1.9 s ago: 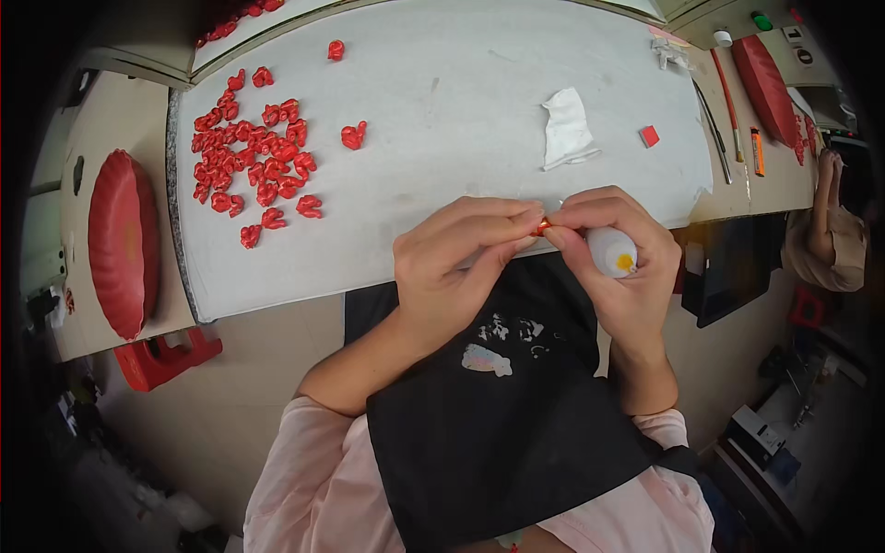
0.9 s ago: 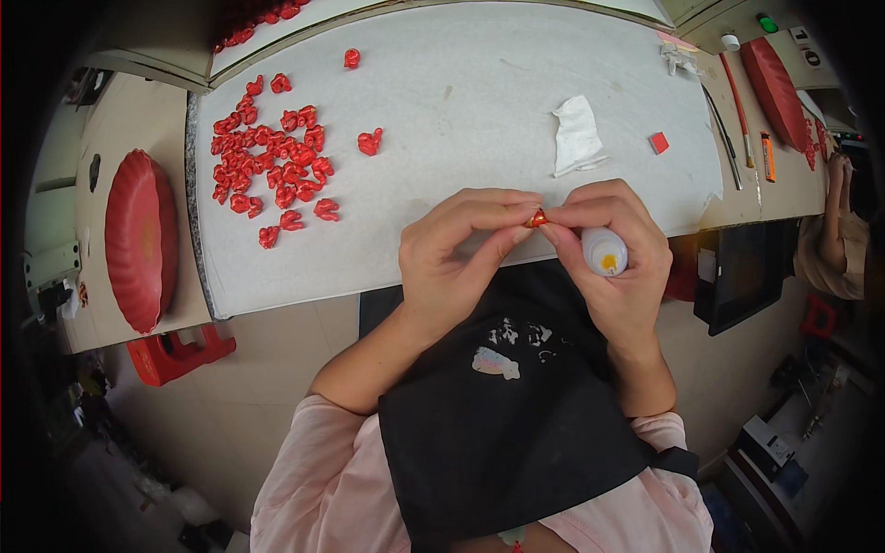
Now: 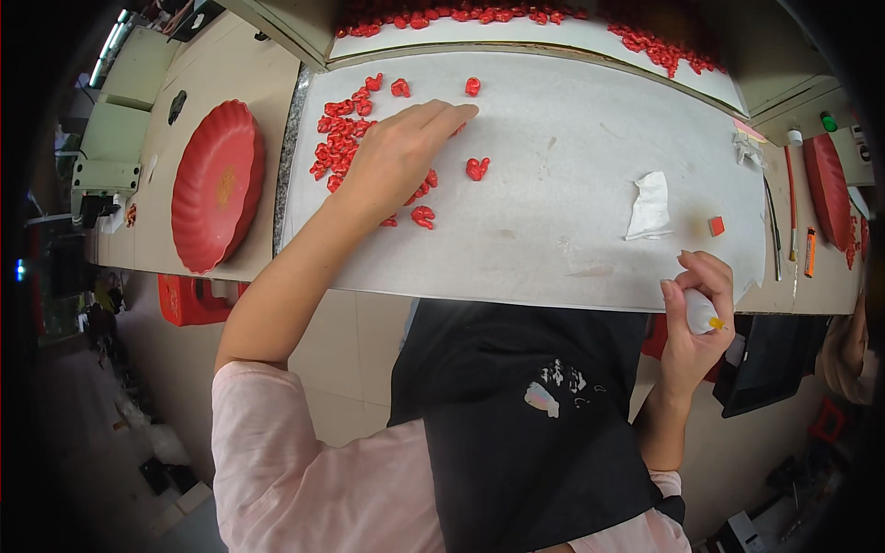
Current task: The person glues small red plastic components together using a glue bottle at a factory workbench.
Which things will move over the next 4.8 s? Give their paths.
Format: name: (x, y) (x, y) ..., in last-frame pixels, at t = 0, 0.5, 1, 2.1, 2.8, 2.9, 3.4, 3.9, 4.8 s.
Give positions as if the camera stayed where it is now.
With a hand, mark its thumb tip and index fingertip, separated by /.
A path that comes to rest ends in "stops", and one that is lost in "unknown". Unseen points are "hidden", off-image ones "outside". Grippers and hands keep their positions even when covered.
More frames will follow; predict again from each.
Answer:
white glue bottle with yellow nozzle: (700, 312) (703, 306) (701, 292) (703, 325) (660, 380) (658, 380) (656, 378) (657, 374) (705, 151)
small red plastic figurine: hidden hidden hidden (596, 269) (603, 291) (604, 291) (604, 293) (603, 294) (576, 251)
left hand: (441, 133)/(462, 114) (471, 83)/(478, 66) outside (583, 273)/(602, 249) (588, 283)/(616, 265) (587, 284)/(617, 266) (589, 286)/(617, 268) (589, 290)/(609, 271) (557, 255)/(572, 231)
right hand: (663, 283)/(683, 261) (669, 279)/(687, 258) (670, 272)/(688, 249) (683, 343)/(719, 313) (614, 402)/(683, 374) (611, 399)/(682, 373) (609, 398)/(679, 369) (611, 391)/(683, 366) (684, 163)/(696, 127)

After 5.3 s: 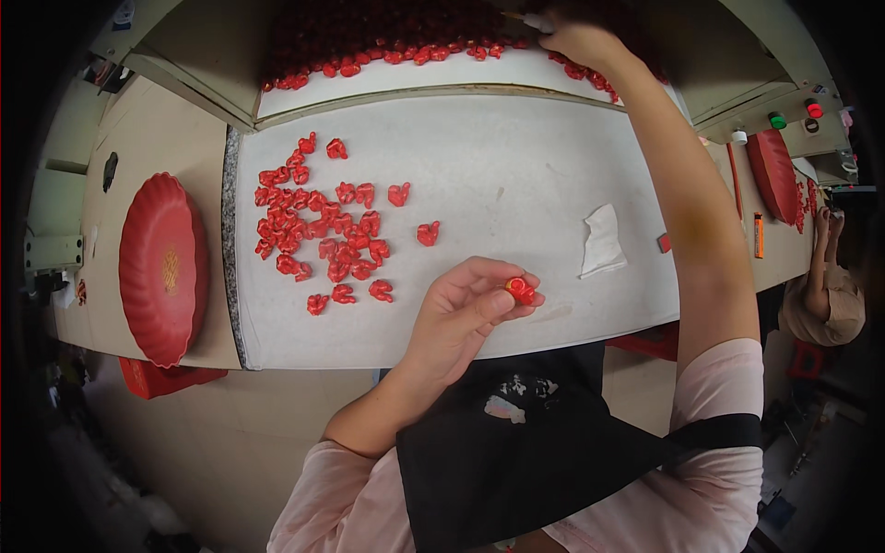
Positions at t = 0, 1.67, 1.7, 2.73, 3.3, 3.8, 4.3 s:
white glue bottle with yellow nozzle: (538, 22) (632, 370) (632, 371) hidden (648, 346) stops
small red plastic figurine: (520, 290) (580, 344) (579, 344) (574, 334) stops
left hand: (504, 297)/(516, 273) (568, 351)/(575, 336) (567, 350)/(574, 335) (565, 341)/(569, 329) (563, 330)/(571, 308) (556, 327)/(577, 316) (546, 318)/(578, 316)
right hand: (551, 39)/(516, 14) (591, 349)/(605, 343) (591, 348)/(604, 342) unknown

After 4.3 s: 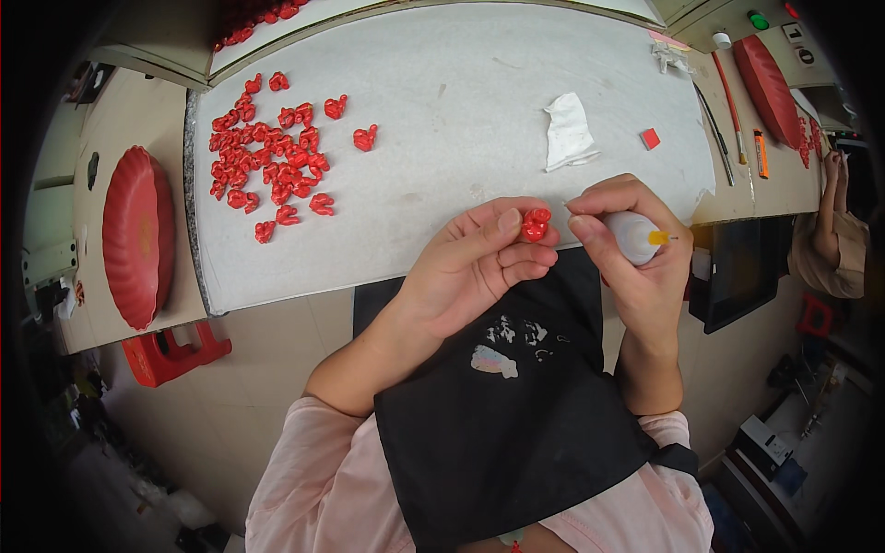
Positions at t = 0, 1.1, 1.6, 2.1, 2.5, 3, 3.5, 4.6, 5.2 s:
white glue bottle with yellow nozzle: (632, 236) (608, 236) (604, 239) (600, 243) (598, 240) (615, 248) (611, 257) (612, 258) (631, 241)
small red plastic figurine: (535, 224) (538, 225) (535, 224) (535, 225) (535, 222) (538, 223) (535, 226) (542, 231) (553, 215)
left hand: (497, 210)/(538, 207) (525, 233)/(532, 202) (520, 228)/(531, 205) (525, 233)/(531, 208) (522, 226)/(530, 204) (510, 216)/(533, 202) (513, 220)/(531, 204) (527, 226)/(540, 215) (537, 227)/(544, 195)
right hand: (573, 221)/(582, 211) (555, 227)/(559, 217) (551, 226)/(557, 219) (546, 230)/(556, 219) (549, 233)/(556, 216) (555, 230)/(561, 213) (551, 235)/(563, 221) (556, 238)/(568, 231) (570, 218)/(574, 208)

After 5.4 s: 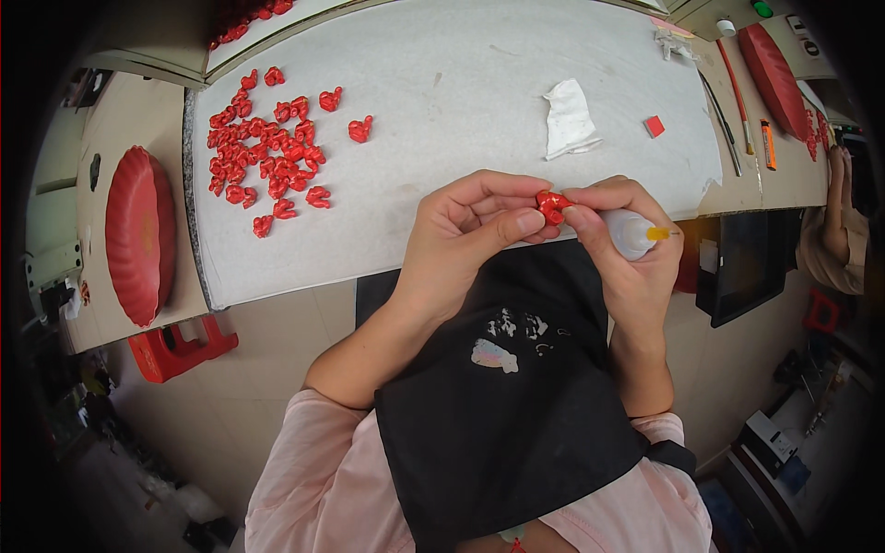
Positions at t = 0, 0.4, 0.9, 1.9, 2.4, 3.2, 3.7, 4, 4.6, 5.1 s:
white glue bottle with yellow nozzle: (631, 234) (625, 237) (617, 264) (643, 237) (639, 220) (637, 229) (662, 248) (650, 245) (651, 228) (647, 214)
small red plastic figurine: (552, 206) (547, 212) (543, 222) (376, 108) (318, 79) stops
small red plastic figurine: hidden hidden hidden hidden hidden (460, 100) (518, 201) (512, 202) (345, 98) (344, 97)
left hand: (536, 215)/(544, 187) (529, 220)/(537, 191) (521, 226)/(534, 207) (319, 75)/(324, 58) outside (463, 111)/(471, 78) (503, 199)/(523, 163) (490, 201)/(515, 174) (341, 99)/(344, 86) (335, 102)/(345, 88)
right hand: (571, 208)/(572, 199) (569, 213)/(573, 204) (555, 234)/(566, 222) (595, 217)/(602, 194) (594, 206)/(601, 181) (616, 241)/(619, 190) (644, 269)/(663, 205) (631, 269)/(650, 208) (637, 248)/(648, 192) (634, 232)/(642, 179)

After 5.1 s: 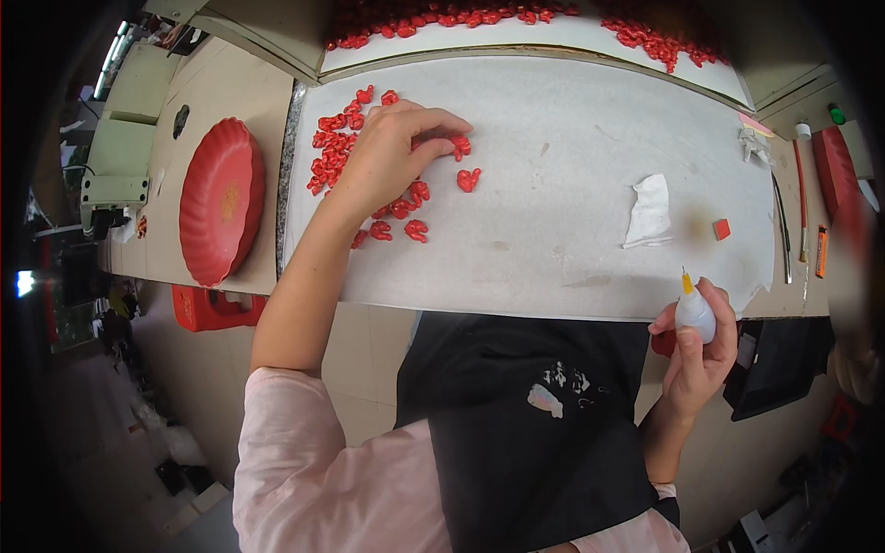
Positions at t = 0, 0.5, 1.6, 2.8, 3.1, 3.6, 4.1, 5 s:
white glue bottle with yellow nozzle: (694, 315) (688, 304) (713, 337) (664, 395) (659, 394) (662, 392) (661, 388) (725, 334)
small red plastic figurine: (459, 145) (452, 164) stops
small red plastic figurine: hidden hidden (585, 259) (605, 304) (604, 306) (605, 308) (602, 304) (588, 269)
left hand: (446, 143)/(458, 132) outside (575, 269)/(592, 239) (586, 306)/(612, 275) (585, 306)/(612, 278) (589, 312)/(608, 284) (589, 311)/(606, 281) (570, 276)/(587, 246)
right hand: (679, 328)/(699, 282) (671, 318)/(688, 275) (712, 363)/(730, 319) (617, 420)/(689, 389) (611, 418)/(684, 390) (610, 421)/(684, 386) (613, 412)/(684, 380) (687, 346)/(750, 328)

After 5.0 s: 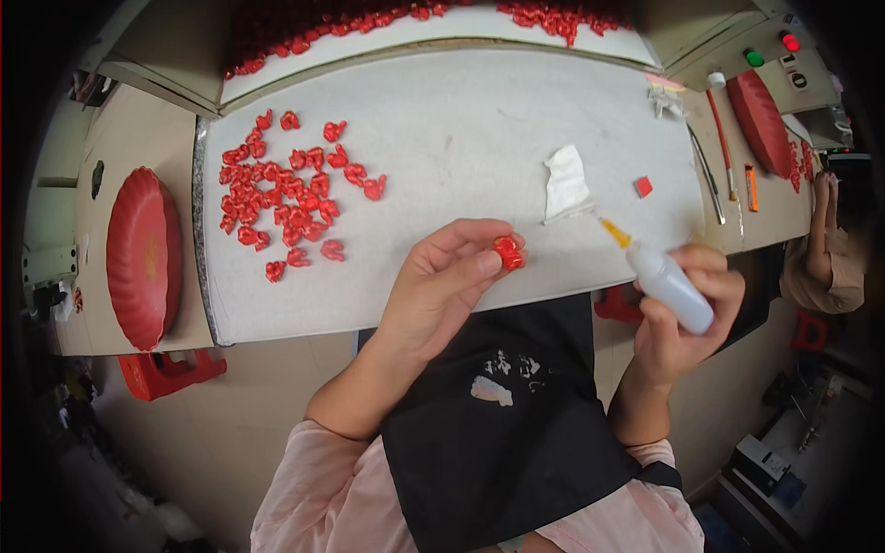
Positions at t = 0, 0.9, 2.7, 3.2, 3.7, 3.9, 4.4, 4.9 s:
white glue bottle with yellow nozzle: (668, 285) outside (616, 331) (615, 327) (601, 306) (595, 298) (610, 291) (623, 291)
small red plastic figurine: (509, 253) (472, 238) (544, 287) (544, 292) (534, 280) stops
left hand: (491, 264)/(503, 230) (455, 247)/(464, 215) (536, 298)/(536, 262) (537, 303)/(530, 271) (527, 292)/(519, 247) (524, 285)/(519, 247) (525, 280)/(522, 238) (517, 277)/(529, 254)
right hand: (631, 306)/(693, 273) (517, 9)/outside (557, 298)/(572, 283) (552, 300)/(570, 287) (554, 289)/(565, 284) (551, 282)/(560, 279) (555, 278)/(568, 260) (570, 280)/(577, 266)

